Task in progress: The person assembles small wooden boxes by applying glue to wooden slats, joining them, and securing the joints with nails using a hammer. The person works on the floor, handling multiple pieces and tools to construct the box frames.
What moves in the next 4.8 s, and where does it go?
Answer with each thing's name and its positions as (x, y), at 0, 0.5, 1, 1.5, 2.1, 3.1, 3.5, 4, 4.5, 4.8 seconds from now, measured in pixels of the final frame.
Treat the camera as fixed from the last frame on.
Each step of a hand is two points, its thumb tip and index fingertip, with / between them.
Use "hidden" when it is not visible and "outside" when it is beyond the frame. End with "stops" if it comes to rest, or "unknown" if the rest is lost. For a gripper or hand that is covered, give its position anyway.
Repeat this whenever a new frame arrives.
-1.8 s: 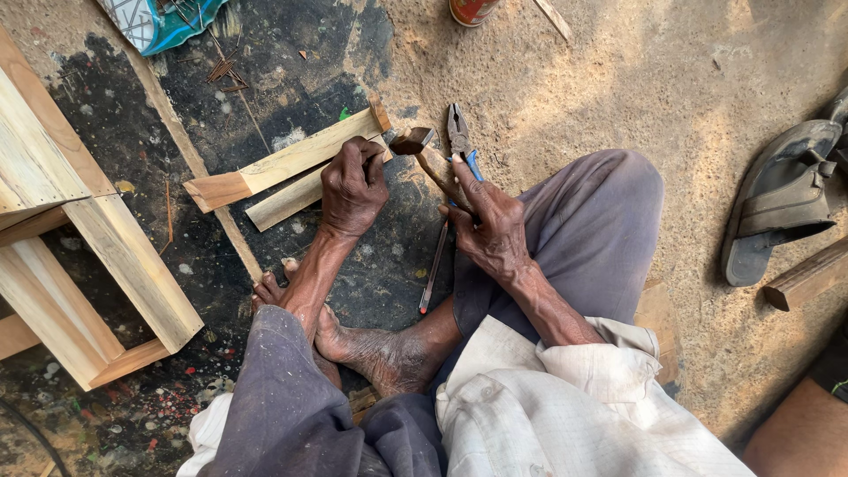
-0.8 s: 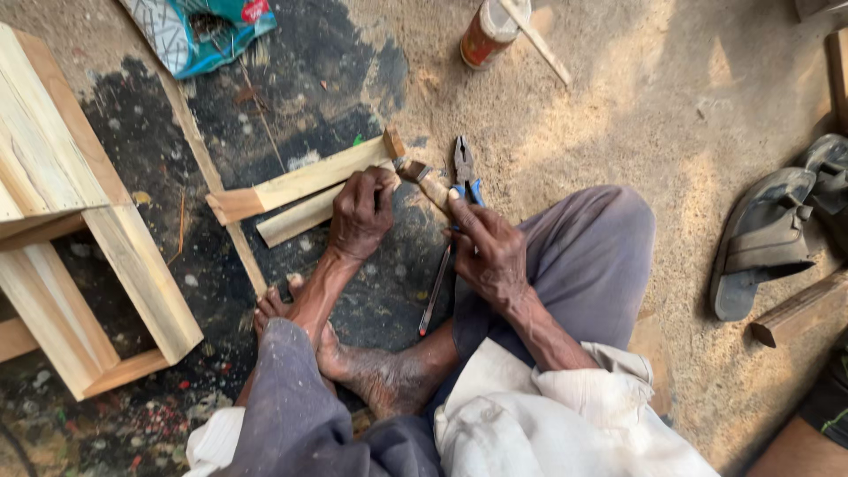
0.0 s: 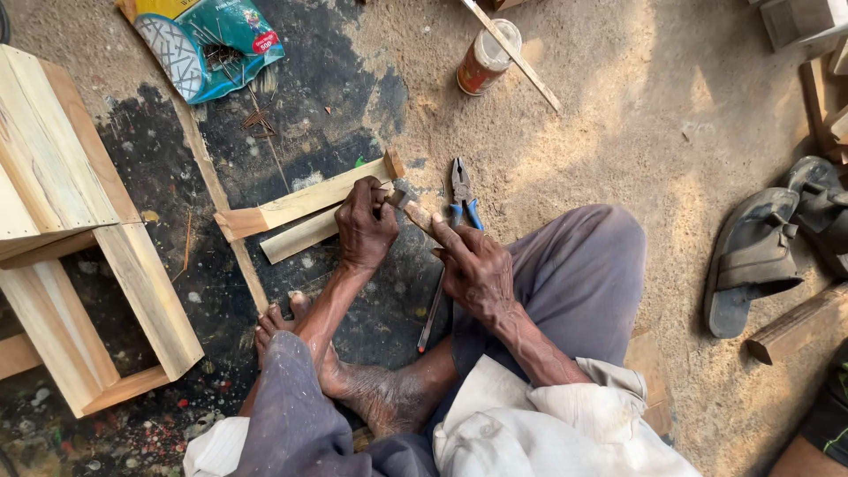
wooden-handled hammer: (420, 217) (422, 212) (433, 246) (380, 268) (382, 266) (378, 267) (380, 267) (378, 266) (278, 273) (267, 275)
left hand: (387, 200)/(378, 185) (390, 199)/(382, 189) (384, 196)/(385, 186) (185, 163)/(181, 164) (210, 149)/(223, 152) (256, 257)/(255, 247) (260, 251)/(256, 250) (257, 253)/(252, 252) (260, 258)/(239, 245) (260, 259)/(241, 244)
right hand: (441, 251)/(435, 222) (446, 249)/(433, 216) (444, 280)/(446, 238) (404, 297)/(392, 259) (398, 293)/(390, 254) (398, 291)/(388, 255) (398, 291)/(390, 254) (398, 290)/(388, 253) (323, 289)/(291, 266) (314, 292)/(280, 272)

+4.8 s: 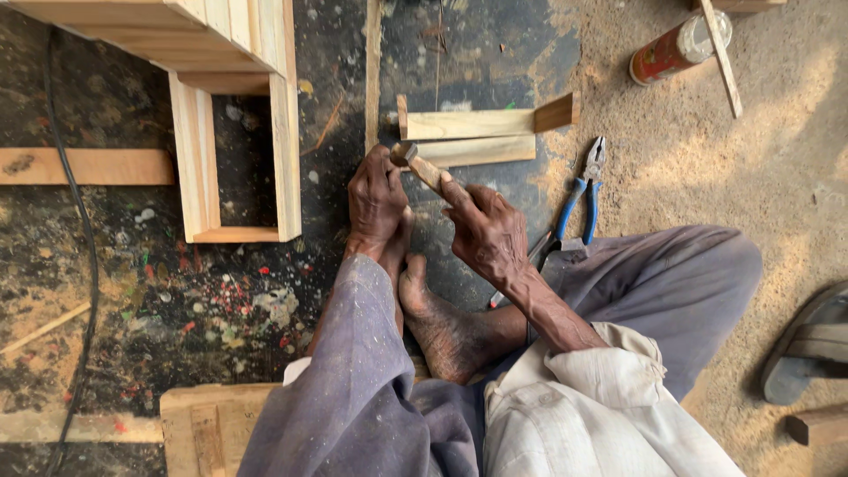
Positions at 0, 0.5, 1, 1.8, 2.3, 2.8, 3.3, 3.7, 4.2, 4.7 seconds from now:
wooden-handled hammer: (431, 174) (433, 173) (442, 169) (501, 238) stops
thin wooden glue stick: (721, 53) (721, 53) (721, 53) (721, 53) (721, 53) (735, 63) (799, 90) (756, 72) (739, 64) (802, 66)
left hand: (391, 168)/(385, 146) (394, 167)/(387, 150) (391, 157)/(391, 153) (414, 165)/(401, 141) (402, 183)/(390, 152) (403, 183)/(382, 147) (399, 186)/(381, 153) (402, 188)/(385, 157) (399, 185)/(382, 157) (401, 182)/(383, 152)
right hand: (448, 211)/(439, 177) (455, 210)/(445, 178) (469, 210)/(455, 166) (539, 220)/(540, 193) (710, 154)/(803, 106) (749, 107)/(754, 96) (810, 103)/(809, 99) (754, 68)/(756, 67) (727, 59)/(732, 61) (810, 67)/(806, 65)

